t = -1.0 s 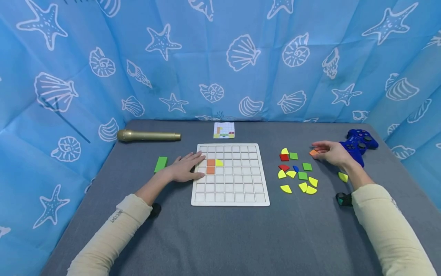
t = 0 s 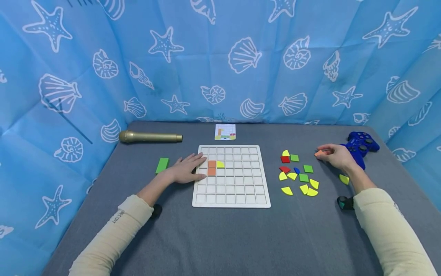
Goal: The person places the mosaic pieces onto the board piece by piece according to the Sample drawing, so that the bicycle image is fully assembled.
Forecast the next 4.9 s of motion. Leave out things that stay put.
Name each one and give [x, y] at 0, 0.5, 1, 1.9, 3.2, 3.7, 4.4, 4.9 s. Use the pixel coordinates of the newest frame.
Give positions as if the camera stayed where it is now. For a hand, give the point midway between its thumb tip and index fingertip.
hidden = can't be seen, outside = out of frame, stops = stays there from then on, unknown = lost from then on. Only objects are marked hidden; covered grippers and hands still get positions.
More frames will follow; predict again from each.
orange square mosaic tile: [319, 154] [321, 154] [306, 156] [271, 165] [224, 177] [214, 179] stops
right hand: [321, 153] [325, 151] [311, 154] [277, 164] [229, 176] [220, 177] [217, 175] [217, 173]

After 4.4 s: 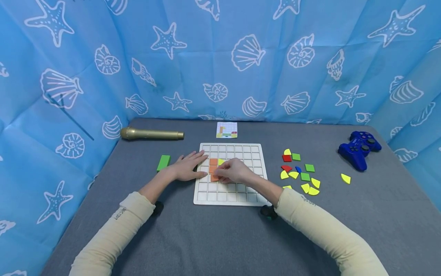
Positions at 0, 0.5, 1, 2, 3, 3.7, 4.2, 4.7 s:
right hand: [219, 173] [219, 171] [221, 171] [263, 165] [291, 182] [292, 188] [293, 189] [290, 184]

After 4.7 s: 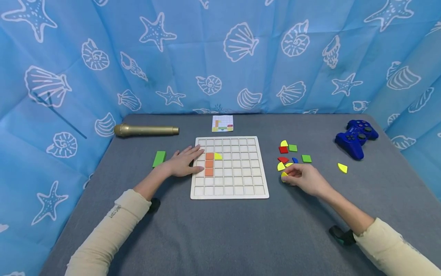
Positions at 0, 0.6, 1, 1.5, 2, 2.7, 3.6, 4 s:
yellow quarter-circle mosaic tile: [284, 176] [260, 175] [237, 177] [214, 179] [201, 180] stops
right hand: [286, 177] [263, 175] [241, 177] [219, 178] [206, 180] [202, 178] [201, 173] [197, 174]

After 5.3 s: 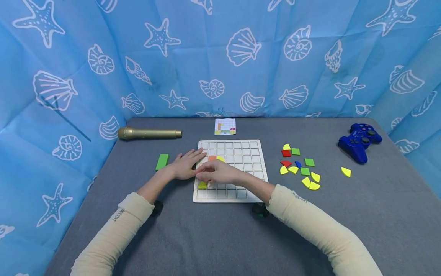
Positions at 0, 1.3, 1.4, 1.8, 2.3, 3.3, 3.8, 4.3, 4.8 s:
right hand: [200, 175] [268, 163] [275, 162] [301, 160] [324, 167] [318, 185] [317, 187] stops

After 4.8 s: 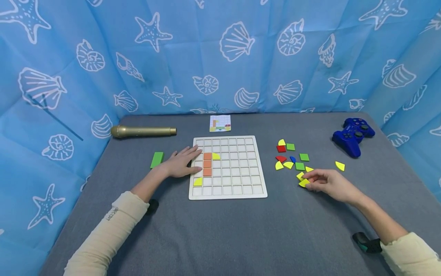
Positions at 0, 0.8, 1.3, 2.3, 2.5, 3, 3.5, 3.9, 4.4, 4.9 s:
yellow quarter-circle mosaic tile: [304, 183] [284, 172] [277, 169] [250, 170] [244, 171] [230, 174] [220, 177] [212, 178] [207, 181] [206, 181]
right hand: [309, 181] [287, 170] [276, 169] [252, 171] [247, 174] [233, 175] [224, 177] [217, 179] [212, 180] [211, 178]

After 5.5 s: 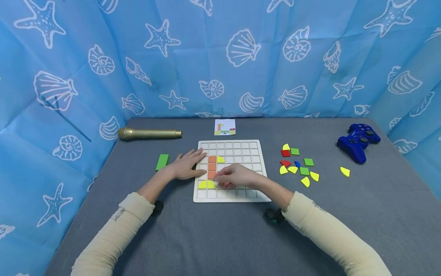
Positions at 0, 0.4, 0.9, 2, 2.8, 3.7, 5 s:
right hand: [220, 180] [236, 177] [264, 168] [310, 161] [312, 168] [310, 175] [301, 182]

